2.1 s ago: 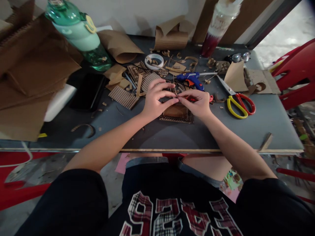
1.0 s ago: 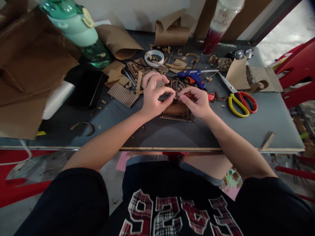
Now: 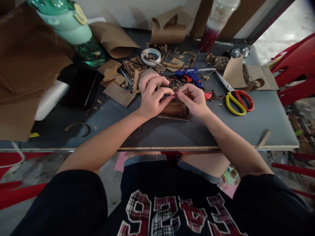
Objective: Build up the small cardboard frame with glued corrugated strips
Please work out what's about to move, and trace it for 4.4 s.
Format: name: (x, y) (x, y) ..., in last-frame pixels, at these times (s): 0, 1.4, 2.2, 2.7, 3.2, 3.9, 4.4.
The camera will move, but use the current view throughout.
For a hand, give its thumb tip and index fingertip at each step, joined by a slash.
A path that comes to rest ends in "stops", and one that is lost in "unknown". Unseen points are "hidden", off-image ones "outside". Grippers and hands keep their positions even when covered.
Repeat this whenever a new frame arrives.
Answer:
left hand: (173, 96)/(169, 95) (170, 90)/(174, 83) (171, 94)/(177, 89) (175, 98)/(171, 91) (176, 94)/(173, 93) (175, 94)/(175, 93) (174, 95)/(172, 97)

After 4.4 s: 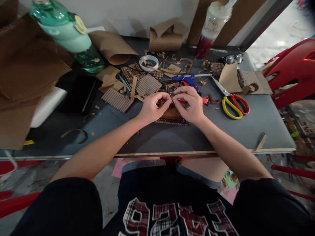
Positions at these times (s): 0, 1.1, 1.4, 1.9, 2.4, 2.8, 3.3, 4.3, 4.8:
thin corrugated cardboard strip: (172, 98) (165, 97) (164, 91) (169, 98) (171, 99) (171, 100) (170, 101) stops
left hand: (172, 100)/(170, 102) (165, 94)/(161, 98) (163, 91)/(162, 91) (162, 95)/(167, 96) (163, 95)/(168, 96) (165, 99)/(169, 100) (164, 99)/(167, 99) stops
right hand: (175, 99)/(172, 101) (190, 93)/(192, 98) (185, 89)/(181, 89) (178, 103)/(172, 97) (180, 99)/(177, 99) (181, 100)/(175, 103) (177, 101)/(175, 102) (173, 106)/(173, 105) (172, 104)/(172, 104)

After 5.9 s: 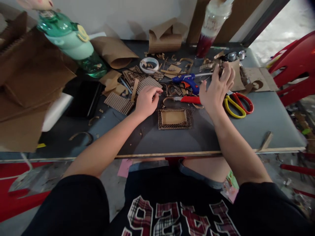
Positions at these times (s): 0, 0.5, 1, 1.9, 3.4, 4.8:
blue hot glue gun: (187, 80) (187, 80) (187, 80) (187, 80) (187, 80) (201, 67)
narrow corrugated cardboard strip: hidden hidden (169, 100) (173, 91) (168, 97) hidden
square corrugated cardboard piece: (148, 83) (148, 83) (153, 86) (152, 91) stops
left hand: (158, 94)/(163, 92) (165, 96)/(165, 95) (167, 102)/(167, 101) (163, 92)/(163, 91) (158, 94)/(159, 90) (167, 123)/(172, 106)
right hand: (201, 81)/(206, 67) (188, 90)/(185, 82) (174, 101)/(171, 90) (186, 87)/(185, 86) (177, 102)/(174, 100) (198, 81)/(199, 74)

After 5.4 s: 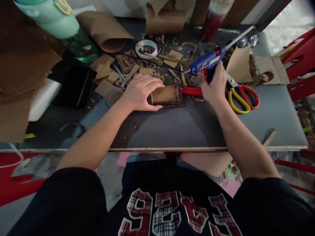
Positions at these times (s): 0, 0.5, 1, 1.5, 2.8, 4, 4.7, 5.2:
small rectangular cardboard frame: (165, 96) (167, 95) (168, 95) (166, 96) (171, 77) (180, 96) (182, 99) (183, 98)
blue hot glue gun: (207, 62) (208, 58) (188, 70) stops
left hand: (161, 106)/(165, 87) (171, 108)/(169, 98) (174, 107)/(172, 102) (166, 108)/(168, 78) (153, 81)/(158, 75) (174, 113)/(176, 83) (175, 111)/(175, 86) (174, 109)/(175, 84)
right hand: (198, 74)/(205, 63) (199, 73)/(204, 65) (192, 76)/(196, 71) (176, 112)/(174, 78) (185, 85)/(182, 67) (185, 88)/(180, 80) (185, 85)/(180, 83) (182, 88)/(181, 84)

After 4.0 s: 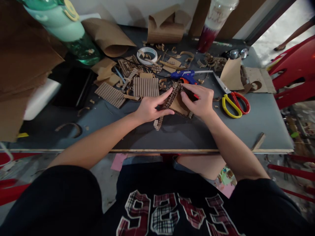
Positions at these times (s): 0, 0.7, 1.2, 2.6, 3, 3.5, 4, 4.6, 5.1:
small rectangular cardboard frame: (178, 100) (180, 103) (181, 102) (175, 100) (171, 98) (174, 94) (172, 98) (167, 100) (168, 100)
narrow corrugated cardboard strip: (158, 123) (158, 123) (158, 123) (158, 123) (158, 123) (158, 123) (158, 123) (158, 123) (160, 114)
left hand: (173, 116)/(175, 88) (173, 113)/(174, 90) (173, 111)/(174, 89) (170, 115)/(168, 83) (166, 114)/(164, 84) (168, 109)/(165, 79) (167, 112)/(165, 83) (164, 114)/(166, 85) (164, 113)/(165, 85)
right hand: (183, 92)/(178, 85) (182, 90)/(179, 88) (180, 93)/(179, 89) (178, 111)/(176, 84) (172, 112)/(181, 74) (174, 108)/(187, 71) (173, 109)/(182, 74) (167, 111)/(175, 77) (166, 112)/(172, 76)

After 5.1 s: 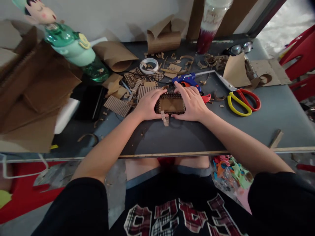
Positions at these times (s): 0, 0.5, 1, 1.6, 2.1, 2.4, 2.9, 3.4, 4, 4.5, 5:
small rectangular cardboard frame: (171, 105) (173, 105) (171, 102) (174, 101) (174, 96) (183, 91) (184, 86) (178, 98) (169, 116) stops
long brown cardboard strip: hidden hidden hidden hidden hidden hidden hidden (116, 74) (153, 86) (176, 103) hidden
left hand: (169, 117)/(167, 90) (169, 117)/(169, 90) (170, 116)/(170, 90) (171, 113)/(168, 85) (170, 112)/(163, 80) (166, 106)/(162, 82) (171, 116)/(170, 111) (125, 74)/(113, 66) (150, 92)/(149, 87) (171, 107)/(170, 101) (160, 79)/(159, 84)
right hand: (170, 116)/(172, 82) (172, 117)/(173, 83) (174, 114)/(171, 83) (173, 113)/(175, 80) (174, 108)/(183, 76) (178, 106)/(200, 71) (180, 103)/(205, 67) (177, 113)/(188, 77) (173, 110)/(172, 89) (183, 107)/(180, 105) (190, 99)/(192, 98)

